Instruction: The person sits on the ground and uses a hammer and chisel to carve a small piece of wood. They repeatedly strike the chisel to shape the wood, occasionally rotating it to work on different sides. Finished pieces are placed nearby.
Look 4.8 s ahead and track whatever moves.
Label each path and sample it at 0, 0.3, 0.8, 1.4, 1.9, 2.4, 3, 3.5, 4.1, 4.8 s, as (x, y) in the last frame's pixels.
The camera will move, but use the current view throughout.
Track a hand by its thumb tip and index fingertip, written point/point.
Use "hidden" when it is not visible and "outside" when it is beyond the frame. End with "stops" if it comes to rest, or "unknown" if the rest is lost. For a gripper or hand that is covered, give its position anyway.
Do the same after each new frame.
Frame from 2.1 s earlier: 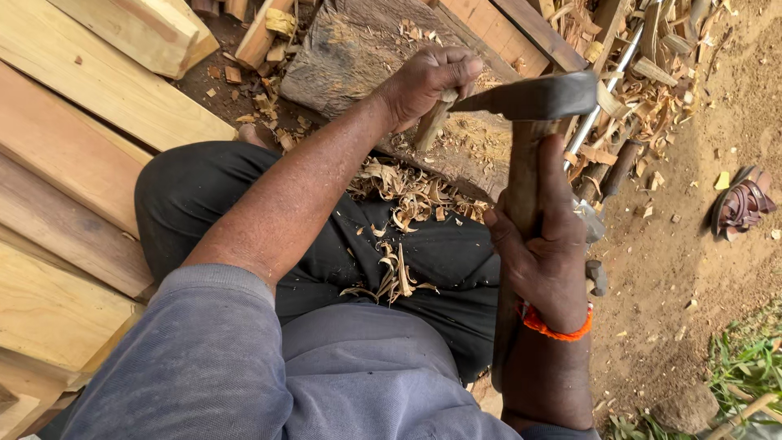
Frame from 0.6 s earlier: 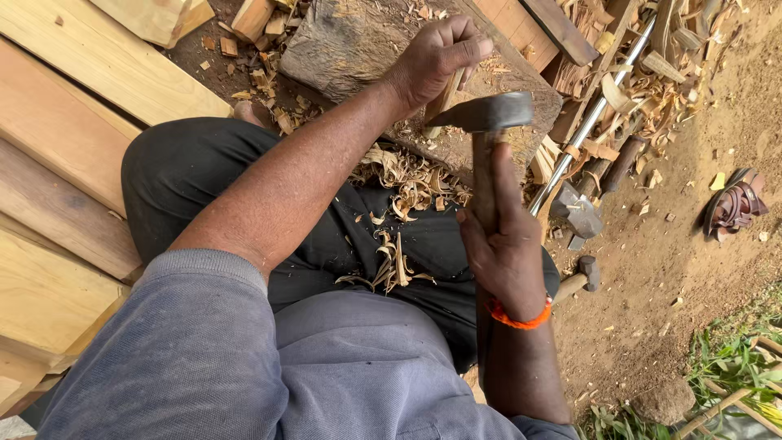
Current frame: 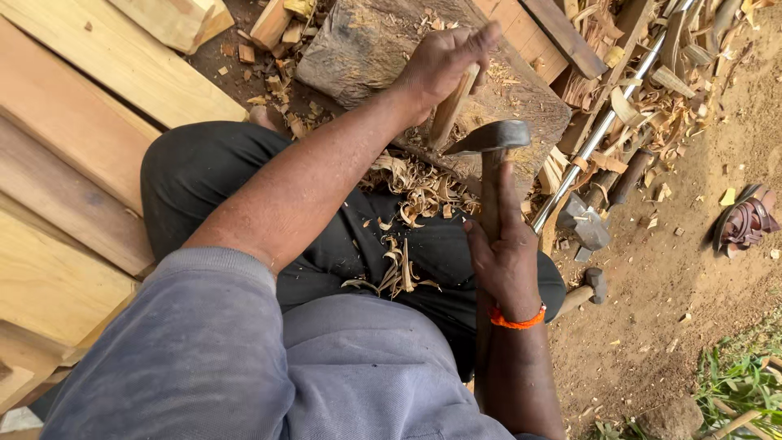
wooden-handled adze: (492, 174) (501, 168) (478, 166) (511, 171) (483, 157) (478, 163) (514, 162) (525, 174) (468, 163) (508, 166)
small wooden peg: (452, 106) (445, 110) (442, 115) (446, 113) (451, 102) (448, 110) (441, 114) (439, 121) (444, 112) (441, 120)
left hand: (484, 38)/(468, 69) (480, 40)/(469, 76) (487, 54)/(471, 73) (491, 62)/(471, 83) (491, 59)/(472, 66) (496, 61)/(477, 81) (489, 60)/(467, 89) (493, 74)/(470, 88) stops
right hand: (467, 225)/(505, 163) (477, 227)/(518, 161) (462, 221)/(492, 154) (482, 224)/(527, 159) (468, 216)/(508, 149) (462, 216)/(495, 148) (484, 229)/(537, 162) (486, 230)/(543, 165) (461, 224)/(494, 157) (480, 223)/(529, 163)

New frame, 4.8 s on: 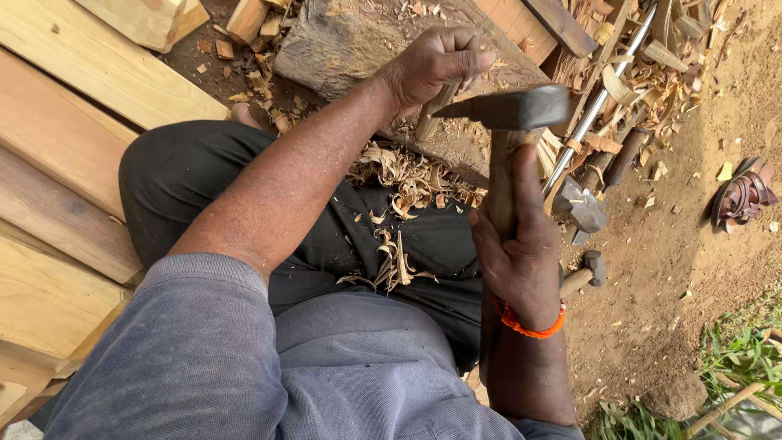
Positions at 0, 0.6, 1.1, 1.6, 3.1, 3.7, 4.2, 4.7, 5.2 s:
wooden-handled adze: (506, 155) (521, 164) (552, 166) (490, 148) (471, 147) (497, 152) (503, 157) (519, 158) (504, 161)
small wooden peg: (436, 108) (433, 106) (439, 114) (438, 111) (438, 101) (438, 95) (437, 96) (437, 86) (435, 97)
left hand: (492, 61)/(469, 72) (481, 47)/(460, 74) (490, 60)/(466, 84) (494, 56)/(467, 71) (494, 41)/(469, 70) (485, 40)/(462, 56) (486, 39)/(460, 45) (462, 5)/(458, 61) (466, 13)/(456, 66)
right hand: (477, 214)/(527, 152) (484, 219)/(541, 149) (507, 225)/(578, 154) (478, 212)/(522, 139) (459, 208)/(492, 131) (474, 219)/(516, 152) (477, 220)/(521, 154) (485, 226)/(541, 155) (478, 221)/(519, 154)

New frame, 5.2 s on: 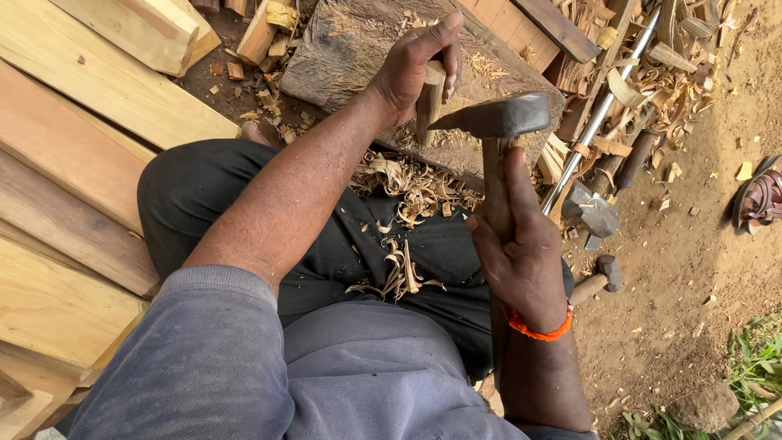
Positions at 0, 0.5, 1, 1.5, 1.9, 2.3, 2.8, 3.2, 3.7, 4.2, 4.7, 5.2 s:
wooden-handled adze: (497, 161) (478, 156) (459, 154) (516, 172) (531, 195) (543, 209) (540, 193) (546, 174) (542, 181) (528, 202) (520, 205) (515, 194)
small wooden peg: (430, 104) (428, 102) (424, 98) (427, 95) (436, 132) (416, 155) (456, 262) (443, 259) (421, 215) (383, 188) (378, 165) (384, 177)
left hand: (454, 23)/(449, 73) (453, 18)/(445, 67) (452, 13)/(448, 62) (449, 5)/(452, 49) (453, 131)/(435, 114) (399, 149)/(412, 143) (428, 280)/(476, 224) (440, 306)/(436, 220) (404, 227)/(446, 143) (412, 192)/(411, 177) (402, 144)/(389, 163) (408, 181)/(400, 155)
right hand: (476, 222)/(511, 154) (462, 215)/(491, 144) (452, 213)/(479, 137) (485, 223)/(534, 158) (500, 235)/(557, 171) (517, 253)/(536, 189) (515, 226)/(543, 159) (517, 213)/(540, 150) (514, 220)/(538, 153) (499, 245)/(523, 175) (495, 245)/(520, 172) (494, 228)/(515, 165)

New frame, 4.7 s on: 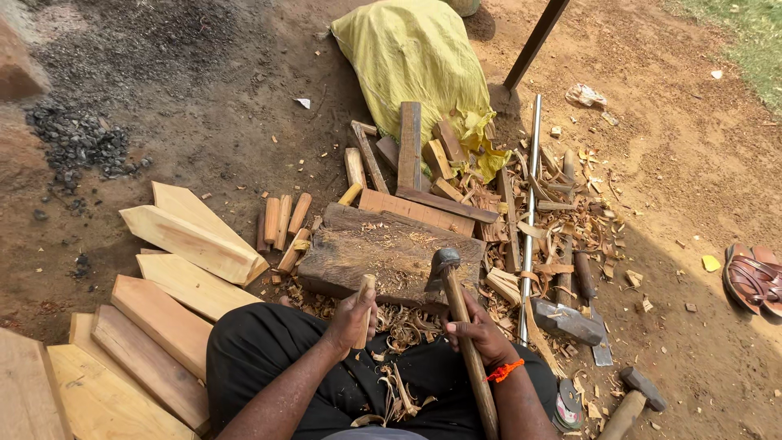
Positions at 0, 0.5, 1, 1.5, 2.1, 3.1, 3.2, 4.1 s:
wooden-handled adze: (456, 298) (455, 295) (452, 288) (456, 311) (438, 284) (446, 288) (461, 292) (461, 293)
small wooden peg: (363, 310) (370, 317) (389, 339) (392, 287) (399, 261) (398, 280) (396, 288) (422, 266)
left hand: (371, 291)/(373, 309) (383, 312)/(378, 303) (401, 352)/(390, 339) (392, 263)/(383, 251) (399, 255)/(392, 234) (393, 279)/(386, 267) (388, 293)/(387, 277) (424, 272)/(426, 263)
right hand: (448, 328)/(450, 281) (448, 320)/(450, 280) (445, 320)/(451, 278) (446, 333)/(453, 290) (441, 331)/(450, 276) (448, 333)/(452, 279) (454, 331)/(467, 281) (456, 335)/(468, 283)

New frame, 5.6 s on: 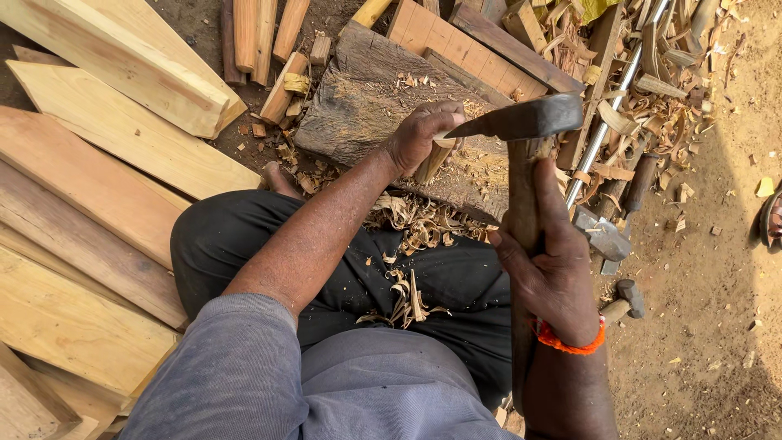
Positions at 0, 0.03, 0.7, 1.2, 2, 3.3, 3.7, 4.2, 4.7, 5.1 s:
wooden-handled adze: (523, 166) (532, 168) (525, 185) (496, 172) (513, 180) (568, 203) (536, 193) (568, 208) (528, 189) (531, 188)
right hand: (498, 241)/(545, 162) (504, 243)/(557, 166) (492, 240)/(552, 170) (486, 237)/(531, 167) (492, 238)/(534, 172) (516, 253)/(598, 182) (506, 262)/(561, 192) (517, 255)/(591, 194) (494, 244)/(550, 176) (502, 249)/(552, 179)

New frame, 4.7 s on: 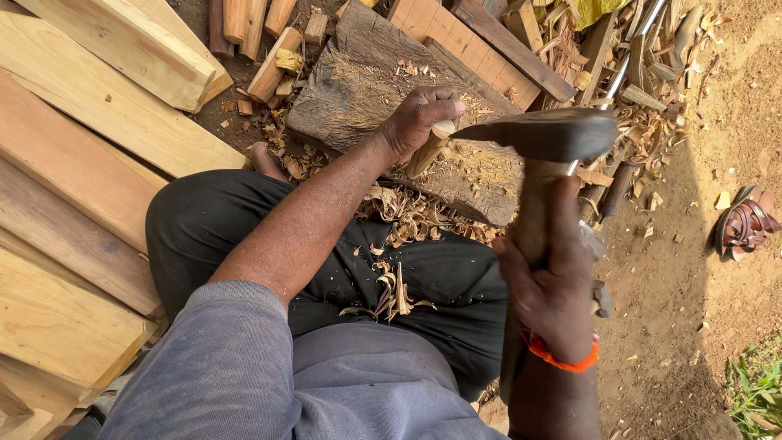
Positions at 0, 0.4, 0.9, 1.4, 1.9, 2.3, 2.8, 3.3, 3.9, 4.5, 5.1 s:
wooden-handled adze: (538, 188) (537, 187) (508, 182) (493, 170) (480, 179) (472, 179) (523, 183) (491, 174) (521, 180) (498, 197) (494, 186)
left hand: (460, 108)/(453, 119) (461, 108)/(448, 121) (461, 108)/(454, 115) (459, 107)/(451, 114) (462, 109)/(451, 110) (465, 111)/(450, 115) (464, 103)/(450, 128) (465, 97)/(453, 120) (464, 102)/(454, 117) (459, 92)/(477, 108) (468, 125)/(478, 119)
right hand: (495, 242)/(563, 177) (501, 247)/(559, 180) (479, 240)/(527, 174) (477, 235)/(516, 167) (469, 235)/(503, 167) (464, 242)/(492, 175) (491, 237)/(550, 172) (475, 234)/(516, 164) (486, 244)/(534, 180) (479, 248)/(513, 191) (479, 242)/(513, 180)

